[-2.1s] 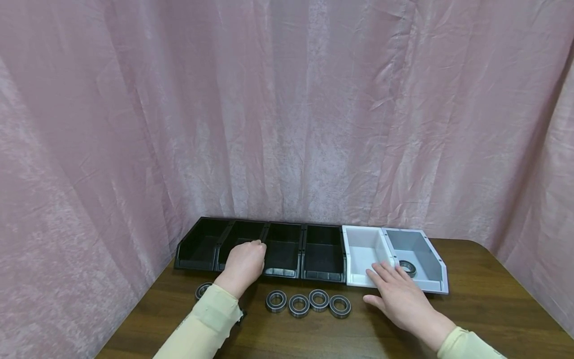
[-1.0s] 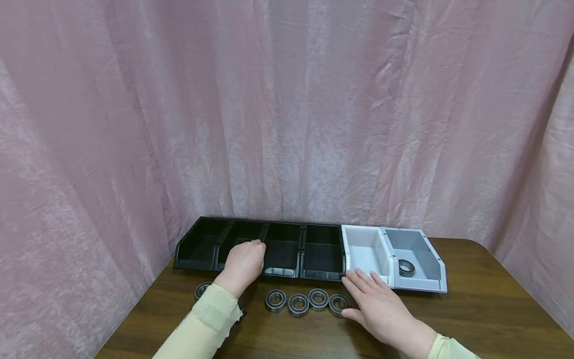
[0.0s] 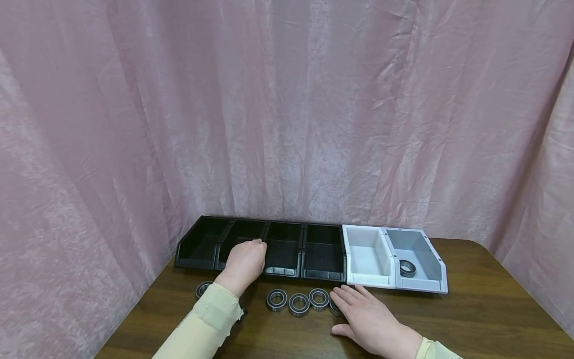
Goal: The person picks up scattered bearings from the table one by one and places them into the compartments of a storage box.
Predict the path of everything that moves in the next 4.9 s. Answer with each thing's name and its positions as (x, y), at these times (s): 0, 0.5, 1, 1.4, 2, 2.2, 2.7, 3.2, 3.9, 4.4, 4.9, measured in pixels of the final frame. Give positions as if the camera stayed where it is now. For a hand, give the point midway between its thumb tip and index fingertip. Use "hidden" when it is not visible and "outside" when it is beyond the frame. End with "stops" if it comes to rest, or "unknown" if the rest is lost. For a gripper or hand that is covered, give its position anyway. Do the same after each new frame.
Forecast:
steel ball bearing: (336, 306) (336, 306) (336, 306) (339, 306) (340, 306) (340, 307) (341, 308) (340, 309) (342, 307) (347, 303) (354, 295)
right hand: (328, 311) (327, 312) (330, 310) (333, 306) (335, 307) (336, 307) (336, 309) (337, 311) (338, 309) (342, 305) (349, 295)

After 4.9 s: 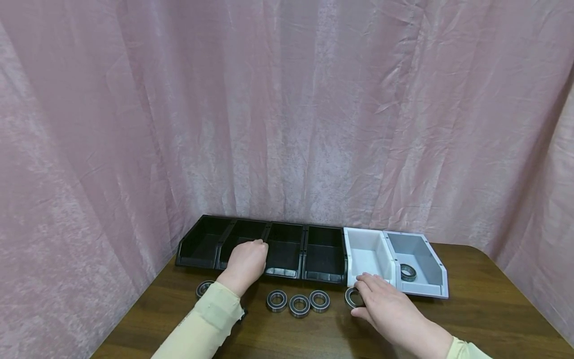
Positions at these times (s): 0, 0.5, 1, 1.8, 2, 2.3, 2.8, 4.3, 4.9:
steel ball bearing: (355, 297) (363, 290) (370, 281) (382, 272) (386, 269) (392, 266) (396, 262) (375, 258) (371, 259)
right hand: (350, 297) (357, 289) (365, 281) (377, 272) (381, 272) (386, 270) (391, 265) (372, 259) (368, 258)

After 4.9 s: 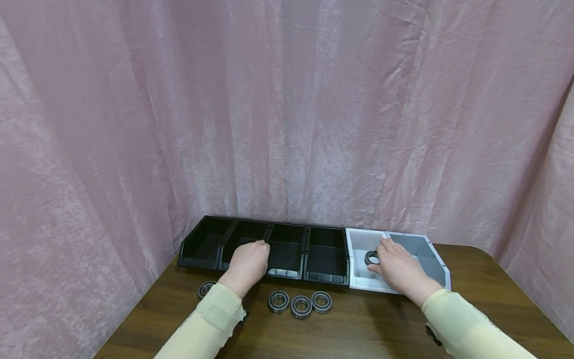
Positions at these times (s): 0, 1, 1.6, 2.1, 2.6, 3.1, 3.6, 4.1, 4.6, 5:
steel ball bearing: (373, 259) (369, 263) (366, 265) (365, 265) (365, 266) stops
right hand: (370, 259) (366, 260) (363, 262) (362, 262) (362, 263) (362, 266) (362, 269) stops

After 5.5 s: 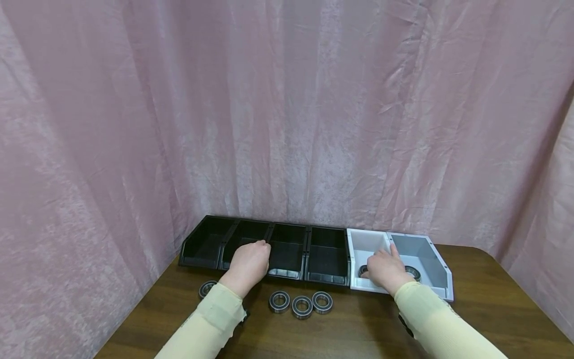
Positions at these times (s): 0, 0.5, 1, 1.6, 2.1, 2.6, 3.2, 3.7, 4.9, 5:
right hand: (364, 273) (363, 274) (360, 265) (362, 260) (361, 261) (358, 265) (353, 268) (349, 271) (335, 281) (334, 282)

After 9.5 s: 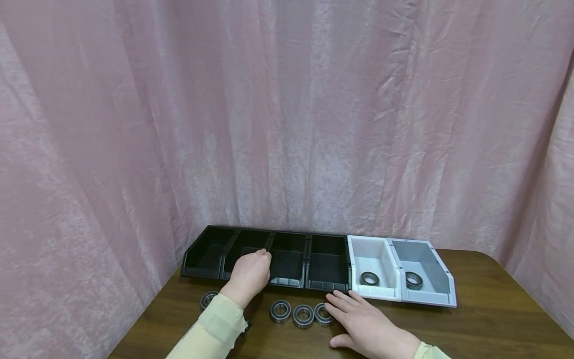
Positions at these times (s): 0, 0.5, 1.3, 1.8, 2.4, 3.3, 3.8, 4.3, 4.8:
steel ball bearing: (324, 313) (325, 316) (326, 318) (327, 318) (327, 319) (328, 322) (329, 324) (330, 323) (330, 317)

